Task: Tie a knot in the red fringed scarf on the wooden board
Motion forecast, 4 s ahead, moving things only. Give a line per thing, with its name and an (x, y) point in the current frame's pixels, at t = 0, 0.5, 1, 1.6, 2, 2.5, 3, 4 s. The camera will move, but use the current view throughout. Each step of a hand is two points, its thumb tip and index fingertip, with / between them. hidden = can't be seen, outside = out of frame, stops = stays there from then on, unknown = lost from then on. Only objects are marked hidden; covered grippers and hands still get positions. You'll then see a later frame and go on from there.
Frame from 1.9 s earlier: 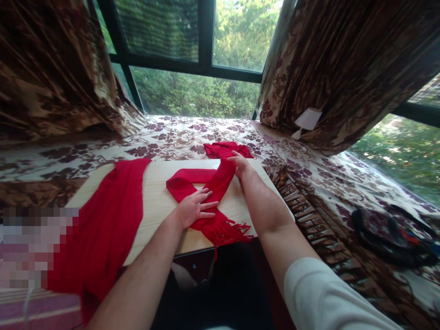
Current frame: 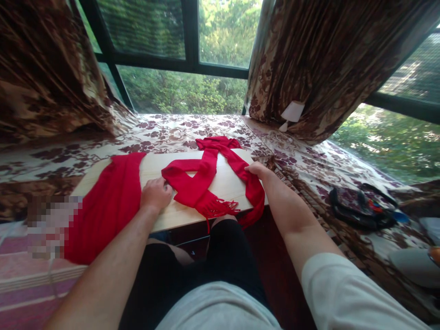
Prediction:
left hand: (168, 185)/(167, 184) (167, 185)/(167, 184) (168, 184)/(167, 182) (178, 189)/(182, 176) (184, 194)/(187, 185) stops

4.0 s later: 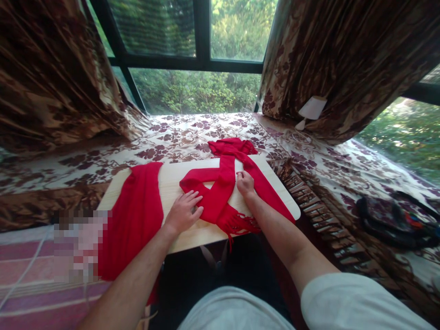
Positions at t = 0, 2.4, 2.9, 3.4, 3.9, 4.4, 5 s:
red fringed scarf: (223, 183) (225, 181) (225, 183) (221, 187) (218, 192) stops
left hand: (201, 207)/(203, 197) (202, 206)/(204, 196) (202, 207)/(203, 196) (201, 206)/(203, 196) (201, 199)/(202, 187) (200, 197)/(199, 187) (202, 189)/(203, 184)
right hand: (240, 173)/(236, 174) (223, 164)/(222, 163) (222, 166)/(221, 161) (215, 179)/(216, 169) (212, 188)/(211, 177) (216, 188)/(216, 175) (217, 187)/(218, 172)

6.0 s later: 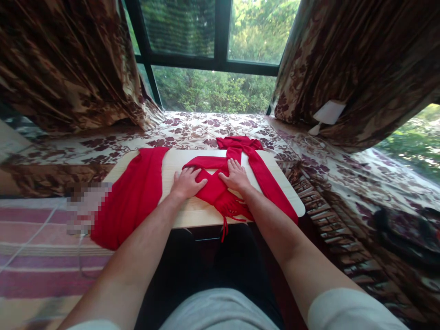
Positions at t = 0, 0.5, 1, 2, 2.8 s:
red fringed scarf: (221, 183) (220, 180) (220, 180) (220, 173) (221, 172)
left hand: (206, 179)/(200, 169) (205, 180)/(200, 169) (205, 180)/(200, 170) (209, 189)/(213, 177) (209, 189)/(212, 178)
right hand: (219, 173)/(228, 160) (226, 174)/(222, 170) (222, 175)/(222, 164) (220, 159)/(224, 151) (226, 155)/(232, 149)

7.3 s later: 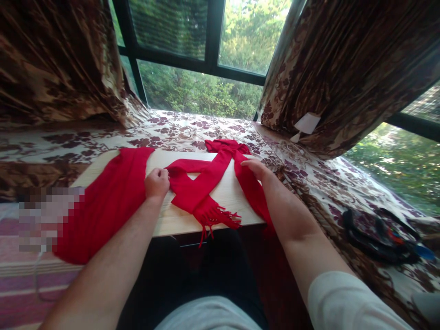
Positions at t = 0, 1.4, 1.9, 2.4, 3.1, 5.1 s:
red fringed scarf: (212, 174) (195, 176) (188, 175) (182, 179) (177, 176) (182, 183)
left hand: (164, 171)/(168, 175) (194, 143)/(200, 149) (183, 154)/(182, 153) (175, 158)/(175, 155) (173, 151)/(166, 152) (166, 161)/(163, 156)
right hand: (242, 166)/(239, 165) (200, 191)/(195, 188) (179, 199)/(181, 197) (148, 193)/(154, 194) (137, 191)/(142, 186) (174, 204)/(174, 195)

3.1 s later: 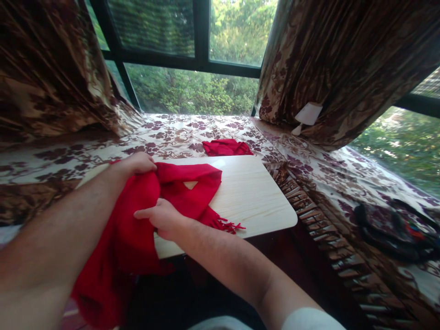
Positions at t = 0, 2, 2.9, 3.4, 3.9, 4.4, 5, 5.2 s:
red fringed scarf: (172, 188) (178, 195) (193, 199) (193, 199) (195, 201) stops
left hand: (166, 160)/(159, 162) (160, 171)/(156, 166) (163, 178)/(160, 172) (165, 178)/(162, 172) (165, 178)/(162, 172) (165, 179)/(162, 173) (159, 184)/(147, 178) (166, 195)/(162, 194)
right hand: (126, 214)/(132, 206) (168, 225)/(169, 212) (222, 231)/(217, 227) (212, 220)/(221, 218) (233, 235)/(217, 222) (247, 245)/(231, 238) (239, 186)/(237, 187) (238, 186)/(237, 187)

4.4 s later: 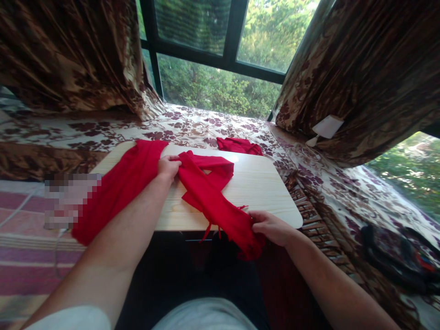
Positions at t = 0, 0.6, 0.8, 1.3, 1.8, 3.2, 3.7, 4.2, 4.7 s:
left hand: (182, 163)/(180, 157) (177, 167)/(167, 159) (182, 178)/(178, 176) (183, 181)/(182, 183) (183, 181)/(183, 184) (197, 187)/(198, 184) (197, 185)/(198, 184) (197, 185)/(198, 184) (187, 178)/(190, 184)
right hand: (253, 234)/(239, 226) (249, 182)/(247, 183) (249, 183)/(247, 184) (248, 183)/(247, 184) (249, 183)/(247, 183) (223, 191)/(226, 194) (225, 212)/(224, 204) (225, 212)/(222, 208) (204, 168)/(202, 160)

